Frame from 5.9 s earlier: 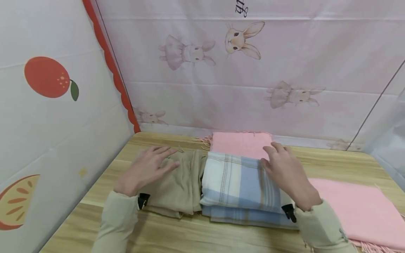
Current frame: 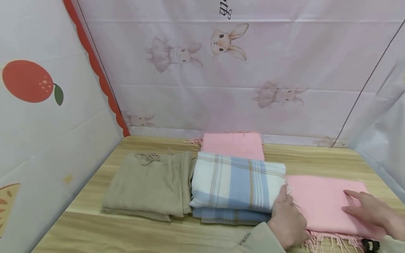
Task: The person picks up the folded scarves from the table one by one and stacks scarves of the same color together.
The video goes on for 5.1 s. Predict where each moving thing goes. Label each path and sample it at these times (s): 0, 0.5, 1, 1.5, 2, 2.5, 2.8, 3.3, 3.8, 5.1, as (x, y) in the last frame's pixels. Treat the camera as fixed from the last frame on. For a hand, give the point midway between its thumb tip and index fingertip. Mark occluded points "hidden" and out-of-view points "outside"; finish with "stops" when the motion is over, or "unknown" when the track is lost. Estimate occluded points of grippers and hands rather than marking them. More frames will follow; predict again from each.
left hand: (301, 230) (305, 228) (295, 204) (267, 177) (246, 165) (229, 155) (222, 151) (215, 143) (206, 142) (204, 140)

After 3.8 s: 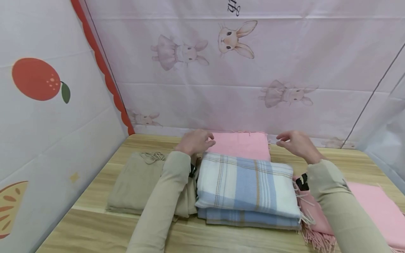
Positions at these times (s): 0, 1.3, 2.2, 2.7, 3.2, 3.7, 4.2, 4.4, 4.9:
folded pink fringed scarf: (239, 147) (239, 147) (239, 147) (239, 145) (239, 145) (240, 144) (243, 141) (244, 139) (245, 134)
left hand: (212, 141) (210, 139) (211, 141) (213, 143) (215, 145) (215, 145) (216, 137) (216, 134) (216, 129)
right hand: (273, 141) (264, 143) (258, 147) (257, 146) (254, 150) (254, 147) (257, 139) (258, 137) (259, 133)

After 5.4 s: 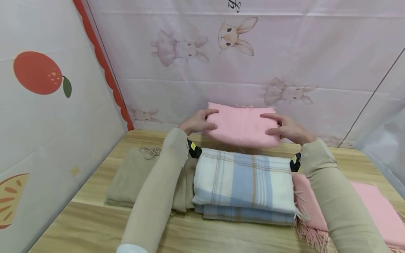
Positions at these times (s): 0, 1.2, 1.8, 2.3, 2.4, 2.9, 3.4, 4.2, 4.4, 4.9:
folded pink fringed scarf: (243, 126) (260, 131) (275, 137) (284, 139) (286, 140) (289, 141) (297, 144) (308, 150) (312, 152) (319, 158)
left hand: (215, 118) (230, 125) (242, 129) (250, 132) (251, 132) (253, 133) (260, 136) (269, 143) (272, 145) (279, 150)
right hand: (260, 124) (277, 129) (294, 133) (305, 136) (306, 136) (309, 138) (318, 140) (330, 146) (334, 149) (343, 152)

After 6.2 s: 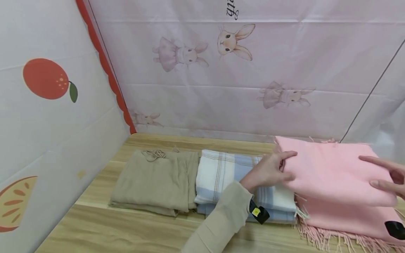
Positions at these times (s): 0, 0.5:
left hand: (293, 165) (299, 171)
right hand: (359, 166) (365, 172)

